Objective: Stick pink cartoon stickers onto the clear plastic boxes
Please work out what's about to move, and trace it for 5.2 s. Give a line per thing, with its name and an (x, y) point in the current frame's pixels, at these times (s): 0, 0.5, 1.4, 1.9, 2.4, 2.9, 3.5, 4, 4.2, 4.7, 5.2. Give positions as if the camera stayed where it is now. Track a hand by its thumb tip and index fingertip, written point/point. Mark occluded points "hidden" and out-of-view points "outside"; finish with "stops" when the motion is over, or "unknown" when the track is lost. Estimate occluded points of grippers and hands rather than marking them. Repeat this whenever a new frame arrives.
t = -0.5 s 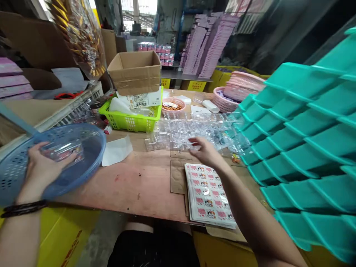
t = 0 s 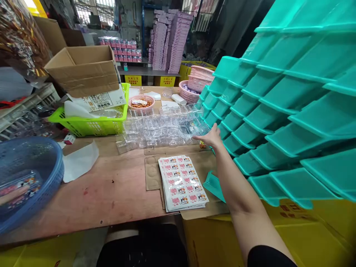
clear plastic box: hidden (208, 121) (138, 155) (144, 153) stops
clear plastic box: hidden (204, 121) (126, 161) (120, 163) (116, 162) (110, 169) stops
pink cartoon sticker sheet: (182, 182) (182, 182) (182, 182) (182, 182) (181, 181) (184, 178) (153, 192) (151, 194) (150, 197) (153, 199) (160, 201)
right hand: (192, 138)/(213, 124) (200, 128)/(211, 118) (143, 161)/(140, 149) (146, 159)/(147, 146) (178, 166)/(185, 158) (188, 155)/(193, 154) (161, 174)/(165, 174) (163, 175)/(168, 177) (162, 177)/(169, 179) (162, 176)/(166, 177) (166, 175)/(159, 174)

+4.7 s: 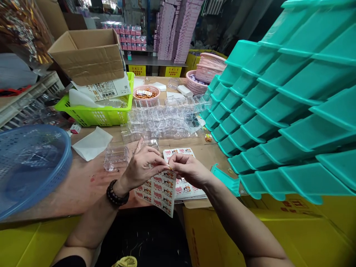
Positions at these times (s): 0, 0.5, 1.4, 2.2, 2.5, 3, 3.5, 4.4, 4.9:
clear plastic box: (150, 144) (150, 144) (151, 146) (149, 160) (145, 162) (141, 163) stops
pink cartoon sticker sheet: (159, 188) (165, 191) (181, 180) stops
pink cartoon sticker: hidden hidden (187, 163) (157, 162) (147, 163) (142, 165) stops
left hand: (168, 166)/(166, 167) (168, 160)/(167, 165) (151, 153)/(151, 138) (145, 156)/(150, 153) (135, 152)/(148, 155) (129, 153)/(147, 155) (138, 157)/(146, 156) (134, 157)/(145, 156) (140, 162)/(145, 156)
right hand: (169, 166)/(173, 168) (173, 165)/(166, 164) (194, 159)/(196, 157) (164, 159)/(168, 158) (151, 159)/(159, 159) (147, 159)/(155, 159) stops

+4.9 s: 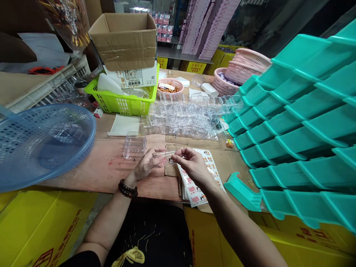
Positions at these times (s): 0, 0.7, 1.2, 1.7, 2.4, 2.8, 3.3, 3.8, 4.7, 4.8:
clear plastic box: (164, 158) (162, 154) (60, 131) (65, 132) stops
pink cartoon sticker sheet: (198, 182) (198, 182) (199, 179) (195, 171) (192, 183) (196, 183) (198, 185) (205, 176) (202, 166) (202, 166)
pink cartoon sticker: (165, 160) (164, 156) (62, 133) hidden hidden hidden hidden hidden hidden hidden
left hand: (162, 156)/(165, 151) (162, 159)/(162, 149) (69, 132)/(50, 114) (146, 154)/(132, 130) (190, 174)/(185, 171) (192, 170)/(189, 168) (196, 169)/(191, 167) (201, 154)/(191, 159) (136, 144)/(137, 148) (136, 145)/(136, 148)
right hand: (170, 154)/(176, 156) (166, 157)/(168, 144) (195, 160)/(204, 155) (201, 163)/(199, 160) (193, 170)/(193, 174) (198, 169)/(197, 165) (195, 168)/(195, 167) (199, 163)/(189, 161) (138, 146)/(136, 123) (136, 147)/(136, 121)

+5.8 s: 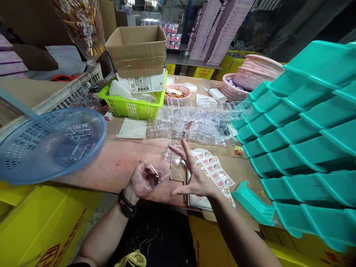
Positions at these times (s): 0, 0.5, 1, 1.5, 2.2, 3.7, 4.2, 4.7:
clear plastic box: (152, 174) (161, 165) (161, 165) (157, 163) (158, 163) hidden hidden hidden
pink cartoon sticker sheet: (211, 174) (211, 174) (211, 174) (211, 174) (211, 174) (205, 179) (214, 172) (186, 191)
pink cartoon sticker: (187, 128) (174, 131) (161, 168) (158, 164) (158, 165) hidden hidden hidden
left hand: (151, 163)/(146, 169) (151, 159)/(159, 159) (151, 160)/(158, 157) stops
right hand: (170, 190)/(183, 140) (168, 163)/(175, 139) (168, 165)/(173, 167) (165, 163)/(169, 165) (162, 163)/(168, 165) (211, 166)/(220, 161) (228, 178)/(228, 178) (204, 179)/(201, 170)

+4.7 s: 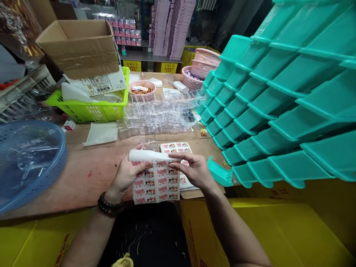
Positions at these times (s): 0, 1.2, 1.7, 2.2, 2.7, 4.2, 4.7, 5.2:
clear plastic box: (149, 147) (149, 147) (148, 149) (141, 153) (138, 156) (125, 161) hidden hidden
pink cartoon sticker sheet: (156, 178) (181, 178) (178, 171) (178, 171) (178, 171) (178, 171) (179, 170) (164, 171)
pink cartoon sticker: hidden (213, 142) (165, 147) (148, 135) (138, 156) (126, 163) hidden hidden
left hand: (151, 160)/(141, 144) (175, 168)/(167, 169) (147, 147)/(149, 157) (138, 152)/(140, 151) (130, 154)/(139, 153) (119, 152)/(124, 154) unknown
right hand: (169, 163)/(167, 156) (209, 146)/(207, 148) (174, 143)/(174, 141) (151, 134)/(154, 136) (138, 154)/(144, 154) (145, 148)/(146, 141) (176, 157)/(182, 144) (177, 163)/(177, 155)

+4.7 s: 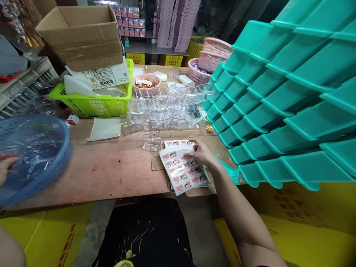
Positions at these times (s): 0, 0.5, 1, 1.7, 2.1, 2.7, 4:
pink cartoon sticker sheet: (184, 168) (170, 171) (172, 174) (183, 167) stops
pink cartoon sticker: hidden hidden hidden hidden (195, 139) (176, 151) (152, 149)
right hand: (181, 155)/(187, 141) (183, 163)/(183, 154) (166, 166)/(167, 162) (187, 158)/(181, 157) (193, 147)/(193, 147) (179, 154)/(181, 157) (154, 146)/(160, 149)

